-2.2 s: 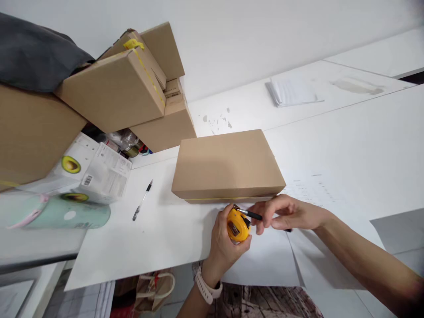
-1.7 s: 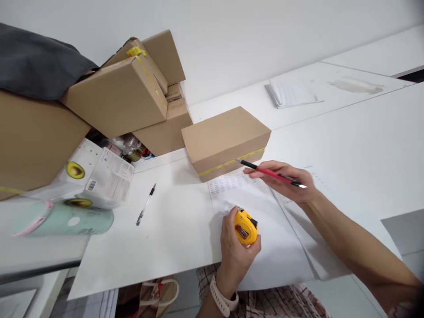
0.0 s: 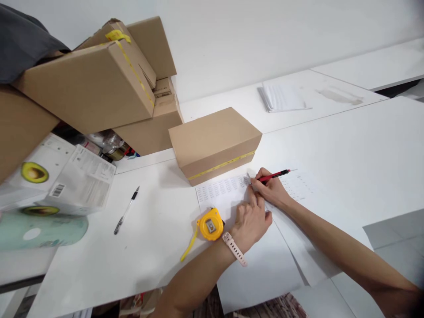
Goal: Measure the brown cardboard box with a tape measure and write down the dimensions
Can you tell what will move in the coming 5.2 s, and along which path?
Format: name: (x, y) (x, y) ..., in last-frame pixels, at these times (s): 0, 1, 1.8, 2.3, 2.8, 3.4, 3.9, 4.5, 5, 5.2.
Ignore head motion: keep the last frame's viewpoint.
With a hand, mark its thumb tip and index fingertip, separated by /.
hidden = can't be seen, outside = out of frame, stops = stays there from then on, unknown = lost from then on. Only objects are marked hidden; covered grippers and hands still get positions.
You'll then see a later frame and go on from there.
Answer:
yellow tape measure: (211, 225) (211, 225) (211, 225) (211, 225) (211, 225) (211, 225) (216, 226) (249, 299) (94, 217) (118, 175)
left hand: (267, 213)/(257, 192) (268, 213)/(258, 194) (269, 213)/(257, 192) (269, 212)/(256, 192) (268, 212)/(256, 192) (269, 214)/(257, 193) (219, 232)/(210, 210) outside/(243, 266) (79, 212)/(88, 204) (108, 166)/(109, 166)
right hand: (250, 179)/(257, 183) (250, 181)/(257, 184) (251, 180)/(258, 183) (252, 179)/(258, 183) (253, 179)/(260, 183) (270, 169)/(261, 164) (275, 171)/(265, 160) (287, 277)/(264, 263) (334, 133)/(341, 130) (269, 113)/(278, 114)

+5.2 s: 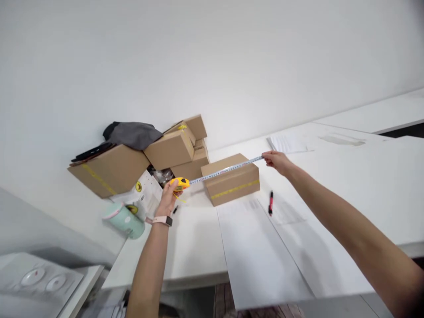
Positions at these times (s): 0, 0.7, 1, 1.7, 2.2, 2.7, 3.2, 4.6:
brown cardboard box with yellow tape stripe: (231, 179) (231, 177) (231, 180) (227, 178) (219, 176) (219, 176) (219, 176) (227, 174)
yellow tape measure: (180, 184) (195, 175) (193, 180) (192, 184) (193, 182) (245, 221) (244, 192) (195, 188)
left hand: (178, 178)/(177, 180) (194, 171)/(192, 174) (191, 174)/(191, 177) (189, 177)/(190, 180) (196, 177)/(191, 179) (247, 217)/(246, 214) (241, 181)/(248, 188) (194, 184)/(195, 182)
right hand: (259, 155)/(265, 156) (246, 160)/(246, 159) (247, 164)/(247, 164) (246, 165)/(247, 166) (246, 164)/(249, 167) (223, 160)/(224, 161) (222, 160)/(225, 164) (242, 156)/(246, 158)

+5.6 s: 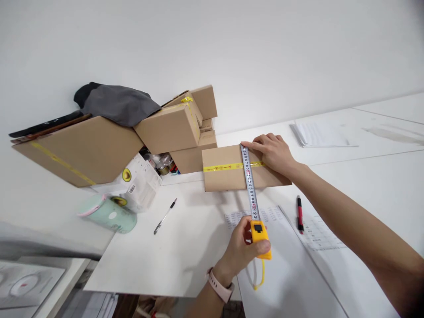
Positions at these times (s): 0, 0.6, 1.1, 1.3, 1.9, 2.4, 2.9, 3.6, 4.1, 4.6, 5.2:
brown cardboard box with yellow tape stripe: (245, 167) (246, 172) (237, 171) stops
yellow tape measure: (260, 239) (264, 253) (272, 287) (273, 288) (269, 283) (203, 237) (195, 235) stops
red and black pen: (299, 214) (299, 214) (299, 214) (299, 214) (299, 214) (300, 209) (350, 235) (261, 227) stops
left hand: (274, 247)/(262, 228) (281, 275)/(266, 239) outside/(277, 272) outside/(277, 271) outside/(252, 238) (206, 240)/(200, 220) (264, 294)/(248, 244) (259, 270)/(248, 240) (256, 267)/(245, 241) stops
right hand: (261, 148)/(243, 144) (258, 149)/(249, 143) (261, 170)/(253, 166) (316, 155)/(276, 156) (286, 240)/(283, 237) (296, 212)/(298, 205) (322, 216)/(332, 224) (240, 223)/(246, 226) (241, 225)/(250, 230) stops

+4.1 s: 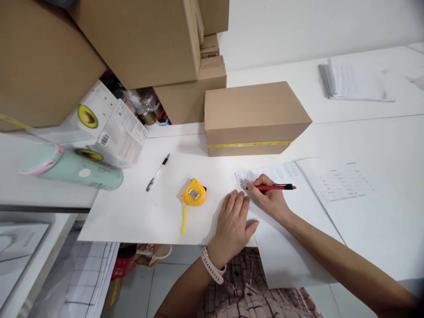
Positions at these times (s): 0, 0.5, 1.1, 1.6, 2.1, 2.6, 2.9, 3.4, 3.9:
red and black pen: (272, 187) (270, 188) (270, 188) (271, 187) (271, 187) (273, 187) (272, 186) (289, 192) (305, 193)
left hand: (258, 221)/(249, 199) (258, 220)/(249, 198) (258, 221)/(249, 199) (258, 221)/(249, 198) (258, 221)/(250, 199) (258, 221)/(249, 198) (257, 221)/(249, 198) (256, 221)/(249, 200) (234, 214)/(239, 206)
right hand: (248, 184)/(257, 190) (247, 185)/(256, 191) (248, 184)/(257, 190) (248, 184)/(258, 190) (248, 184)/(258, 190) (249, 183)/(259, 190) (250, 184)/(259, 190) (266, 179)/(264, 177) (326, 191)/(307, 174)

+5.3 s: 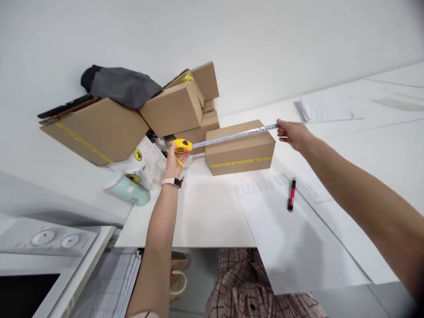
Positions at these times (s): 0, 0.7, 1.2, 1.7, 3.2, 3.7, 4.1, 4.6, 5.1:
brown cardboard box with yellow tape stripe: (239, 148) (243, 153) (246, 156) (243, 152) (239, 151) (233, 143) stops
yellow tape measure: (182, 147) (197, 152) (201, 162) (203, 163) (191, 163) (238, 199) (260, 181) (275, 184) (245, 198)
left hand: (175, 142)/(180, 144) (192, 146)/(191, 150) (196, 156)/(194, 159) (200, 157)/(195, 163) (188, 157)/(185, 162) (249, 205)/(232, 189) (264, 175)/(262, 175) (280, 175)/(273, 173) (256, 195)/(238, 181)
right hand: (276, 121)/(279, 127) (266, 132)/(271, 138) (269, 130)/(267, 137) (258, 126)/(260, 133) (257, 133)/(265, 138) (256, 119)/(260, 128) (221, 128)/(228, 132) (222, 134)/(229, 137) (249, 109)/(246, 118)

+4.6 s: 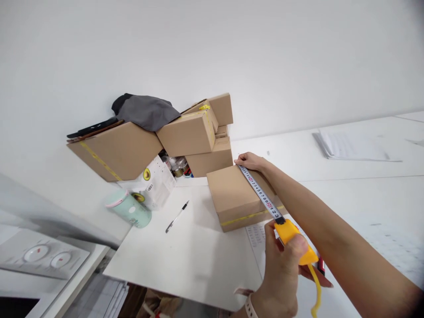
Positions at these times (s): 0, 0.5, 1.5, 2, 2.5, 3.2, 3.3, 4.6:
brown cardboard box with yellow tape stripe: (244, 197) (244, 197) (256, 177) (252, 178) (250, 179) (250, 180) (250, 189) (253, 190)
yellow tape measure: (295, 242) (256, 256) (246, 229) (254, 249) (260, 256) (244, 261) (249, 272) (260, 278)
left hand: (304, 238)/(294, 226) (272, 262)/(248, 228) (255, 233)/(244, 209) (264, 256)/(260, 235) (274, 276)/(263, 243) (253, 287)/(247, 238) (262, 309)/(252, 249) (272, 309)/(250, 252)
right hand: (234, 163)/(241, 166) (265, 143)/(260, 151) (271, 151)/(268, 156) (271, 154)/(257, 146) (270, 157)/(249, 152) (260, 164)/(262, 155) (259, 172)/(264, 162) (297, 250)/(294, 246)

